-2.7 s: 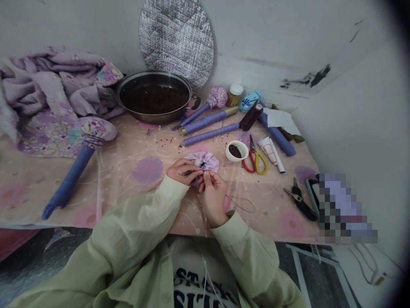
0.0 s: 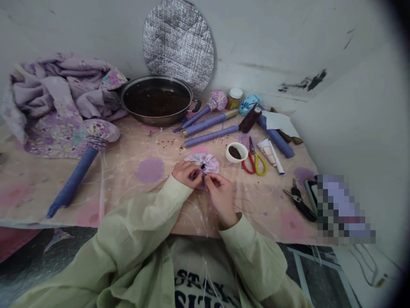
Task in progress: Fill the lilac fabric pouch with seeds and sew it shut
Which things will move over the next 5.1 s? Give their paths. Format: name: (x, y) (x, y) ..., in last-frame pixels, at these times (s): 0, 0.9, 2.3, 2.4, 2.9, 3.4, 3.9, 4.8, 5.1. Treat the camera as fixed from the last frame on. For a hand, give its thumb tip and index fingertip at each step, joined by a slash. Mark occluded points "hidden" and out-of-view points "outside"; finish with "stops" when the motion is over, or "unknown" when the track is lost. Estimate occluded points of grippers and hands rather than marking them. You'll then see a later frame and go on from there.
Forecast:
lilac fabric pouch: (204, 167) (205, 167) (207, 164) (207, 165) (209, 167) (206, 171) stops
needle with dark thread: (204, 175) (205, 175) (203, 171) (204, 173) (206, 174) (218, 165) (203, 164) (201, 164) (206, 164)
right hand: (206, 177)/(204, 179) (207, 177)/(205, 179) (206, 174)/(204, 175) (207, 176)/(205, 176) (207, 178)/(203, 180) (218, 168)/(214, 168) (204, 168)/(203, 173) (202, 166)/(203, 171) (209, 164)/(209, 170)

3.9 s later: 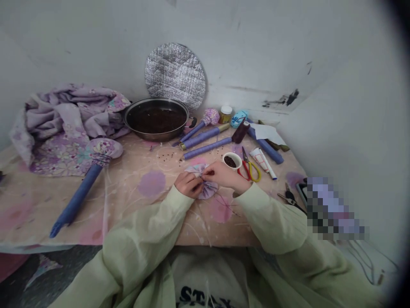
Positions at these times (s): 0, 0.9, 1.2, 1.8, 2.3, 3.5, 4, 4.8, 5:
smartphone with lilac screen: (333, 207) (333, 207) (333, 207) (334, 203) (328, 176) (339, 187) (309, 159) (302, 161) (302, 161)
needle with dark thread: (202, 175) (200, 174) (205, 174) (220, 198) stops
right hand: (204, 178)/(203, 183) (202, 176)/(203, 180) (208, 174)/(208, 179) (319, 204)/(329, 188) (314, 178)/(335, 161) (319, 191)/(349, 172) (297, 165)/(320, 150) (326, 201)/(328, 202) (332, 222)/(332, 220)

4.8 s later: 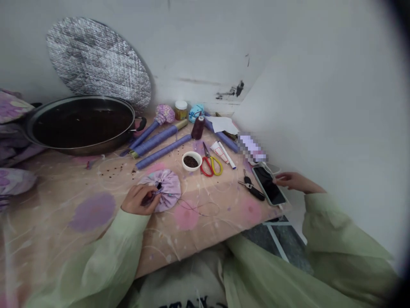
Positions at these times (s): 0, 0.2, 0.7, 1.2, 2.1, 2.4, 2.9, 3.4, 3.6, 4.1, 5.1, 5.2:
right hand: (273, 179)/(275, 179) (279, 196)/(279, 193) (275, 200)/(280, 194) (276, 199)/(277, 194) (267, 177)/(260, 166) (280, 183)/(274, 172) (277, 184)/(274, 169) (286, 187)/(282, 172) (284, 186)/(283, 170) (281, 185)/(280, 170) (258, 183)/(277, 172) (259, 183)/(277, 172)

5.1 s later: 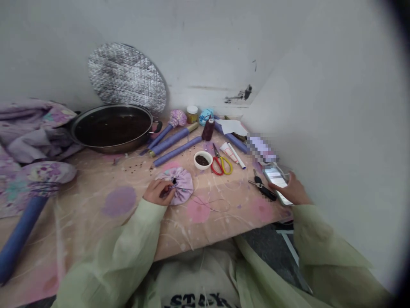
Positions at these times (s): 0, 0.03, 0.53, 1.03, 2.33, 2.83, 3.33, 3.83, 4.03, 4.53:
lilac fabric pouch: (179, 184) (179, 185) (178, 186) (176, 186) (169, 188) (171, 188) (173, 190) (177, 190) (176, 189) (179, 187)
needle with dark thread: (200, 201) (200, 201) (200, 201) (200, 201) (176, 179) (177, 178) (177, 180) (175, 176) (173, 176) (180, 166)
left hand: (174, 188)/(172, 186) (174, 188)/(172, 186) (174, 189)/(171, 185) (170, 187)/(166, 189) (137, 176)/(146, 186) (129, 185)/(139, 192) (177, 192)/(171, 185) (172, 186)/(173, 183) (172, 186)/(174, 183) (177, 190)/(178, 188)

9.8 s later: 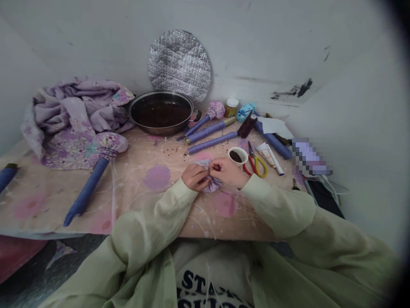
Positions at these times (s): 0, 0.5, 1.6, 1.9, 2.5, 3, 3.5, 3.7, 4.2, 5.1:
left hand: (212, 177)/(211, 174) (212, 178)/(210, 174) (213, 179)/(212, 176) (213, 179)/(212, 177) (208, 170)/(207, 171) stops
right hand: (212, 171)/(215, 174) (211, 171)/(212, 174) (213, 173)/(216, 176) (213, 174)/(216, 176) (215, 168)/(215, 172) (217, 176)/(218, 176) (211, 180)/(210, 177) (212, 178)/(211, 177) (212, 177)/(211, 177) (216, 180)/(213, 181)

